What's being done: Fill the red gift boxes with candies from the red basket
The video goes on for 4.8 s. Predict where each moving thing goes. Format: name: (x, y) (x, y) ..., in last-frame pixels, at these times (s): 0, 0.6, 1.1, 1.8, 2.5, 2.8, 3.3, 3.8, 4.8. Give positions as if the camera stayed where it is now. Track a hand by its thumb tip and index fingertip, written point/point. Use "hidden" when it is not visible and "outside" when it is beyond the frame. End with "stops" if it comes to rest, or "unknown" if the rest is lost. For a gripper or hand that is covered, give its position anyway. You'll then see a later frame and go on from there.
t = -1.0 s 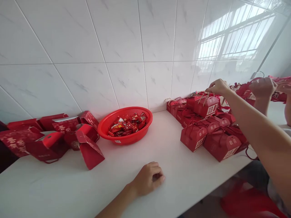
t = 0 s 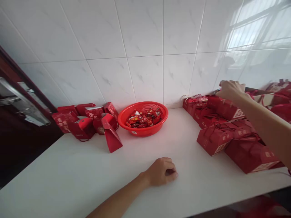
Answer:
red gift box with red cord handles: (100, 125) (100, 125) (95, 128) (125, 116) (151, 153) (147, 157) (147, 153) stops
left hand: (174, 176)/(172, 179) (164, 172)/(163, 176) (93, 125)/(96, 121) (112, 124)/(116, 124) (152, 156)/(153, 162) (142, 143)/(137, 156) (145, 148)/(139, 131) (140, 129)/(141, 126) (137, 110)/(136, 111)

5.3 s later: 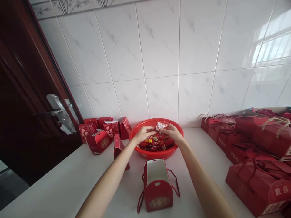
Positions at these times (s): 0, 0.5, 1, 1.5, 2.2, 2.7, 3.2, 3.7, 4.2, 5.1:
handful of wrapped candies: (161, 127) (172, 120) (172, 121) (167, 126) (168, 124) (165, 127) (168, 125) (168, 125) (168, 125) (163, 129)
left hand: (158, 132)/(158, 131) (158, 142)/(157, 140) (154, 127)/(158, 125) (162, 126)/(162, 123) (161, 140)/(158, 140) (162, 129)/(163, 129) (162, 146)/(162, 146) (158, 146)/(157, 145) (158, 139)/(159, 137) (158, 128)/(158, 126)
right hand: (159, 128)/(163, 128) (169, 121)/(170, 121) (169, 121)/(170, 121) (161, 125)/(166, 124) (164, 124)/(169, 123) (163, 126)/(165, 124) (165, 124)/(168, 123) (164, 124)/(168, 123) (164, 124)/(168, 124) (159, 133)/(159, 128)

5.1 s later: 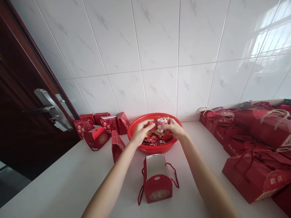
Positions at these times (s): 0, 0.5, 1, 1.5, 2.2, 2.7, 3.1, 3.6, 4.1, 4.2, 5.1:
red gift box with red cord handles: (157, 180) (157, 180) (157, 180) (157, 180) (159, 174) (159, 174) (159, 175) (160, 177) (162, 179) stops
handful of wrapped candies: (161, 124) (159, 132) (159, 145) (158, 145) (155, 141) (149, 147) (158, 153) (156, 158) (157, 165) (158, 165) (155, 166)
left hand: (157, 123)/(156, 121) (153, 137)/(156, 133) (156, 164)/(160, 159) (154, 166)/(139, 170) (149, 173)/(149, 163) (148, 172)/(154, 160) (145, 171)/(152, 158) (152, 174)/(152, 161) (155, 182)/(158, 159) (154, 183)/(155, 163) (151, 184)/(156, 160)
right hand: (158, 128)/(158, 123) (155, 143)/(155, 133) (163, 160)/(156, 147) (161, 162)/(154, 149) (150, 162)/(152, 144) (148, 158)/(150, 149) (155, 161)/(162, 151) (162, 166)/(157, 153) (162, 167)/(158, 163) (161, 170)/(157, 168) (164, 166)/(158, 169)

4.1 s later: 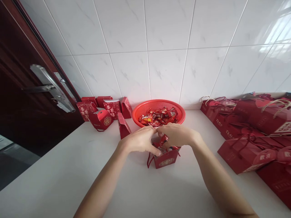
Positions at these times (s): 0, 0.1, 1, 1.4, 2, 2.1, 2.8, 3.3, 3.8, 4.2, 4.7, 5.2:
left hand: (161, 155)/(162, 138) (160, 156)/(160, 141) (157, 157)/(161, 139) (157, 156)/(162, 138) (166, 151)/(166, 131) (165, 147)/(165, 130) (158, 146)/(162, 135) (163, 146)/(160, 142) (163, 148)/(160, 142) (163, 148)/(161, 143) stops
right hand: (167, 144)/(163, 141) (166, 146)/(161, 146) (168, 144)/(162, 147) (169, 143)/(161, 142) (174, 141)/(173, 140) (173, 140)/(172, 143) (170, 144)/(172, 144) (170, 142)/(173, 138) (177, 145)/(174, 145) (172, 137)/(176, 136) (166, 144)/(162, 145) unknown

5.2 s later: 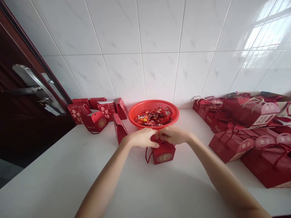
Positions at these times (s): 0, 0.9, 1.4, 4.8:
red gift box with red cord handles: (163, 150) (165, 137) (164, 139) (287, 128)
left hand: (158, 147)/(157, 142) (154, 120)/(155, 115) (161, 118)/(162, 111) outside

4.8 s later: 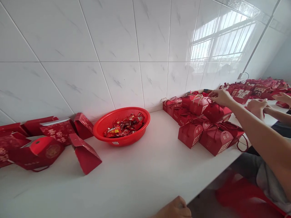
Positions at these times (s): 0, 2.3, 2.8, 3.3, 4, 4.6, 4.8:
red gift box with red cord handles: (217, 113) (208, 110) hidden hidden hidden hidden hidden
red gift box with gold emblem: (37, 153) (37, 153) (37, 153) (33, 159) outside (121, 171) (128, 170)
right hand: (211, 99)/(209, 98) (169, 109)/(167, 111) (126, 181)/(125, 185) (129, 182)/(125, 186) (128, 183)/(126, 186) (137, 142)/(139, 152) (135, 150)/(144, 153)

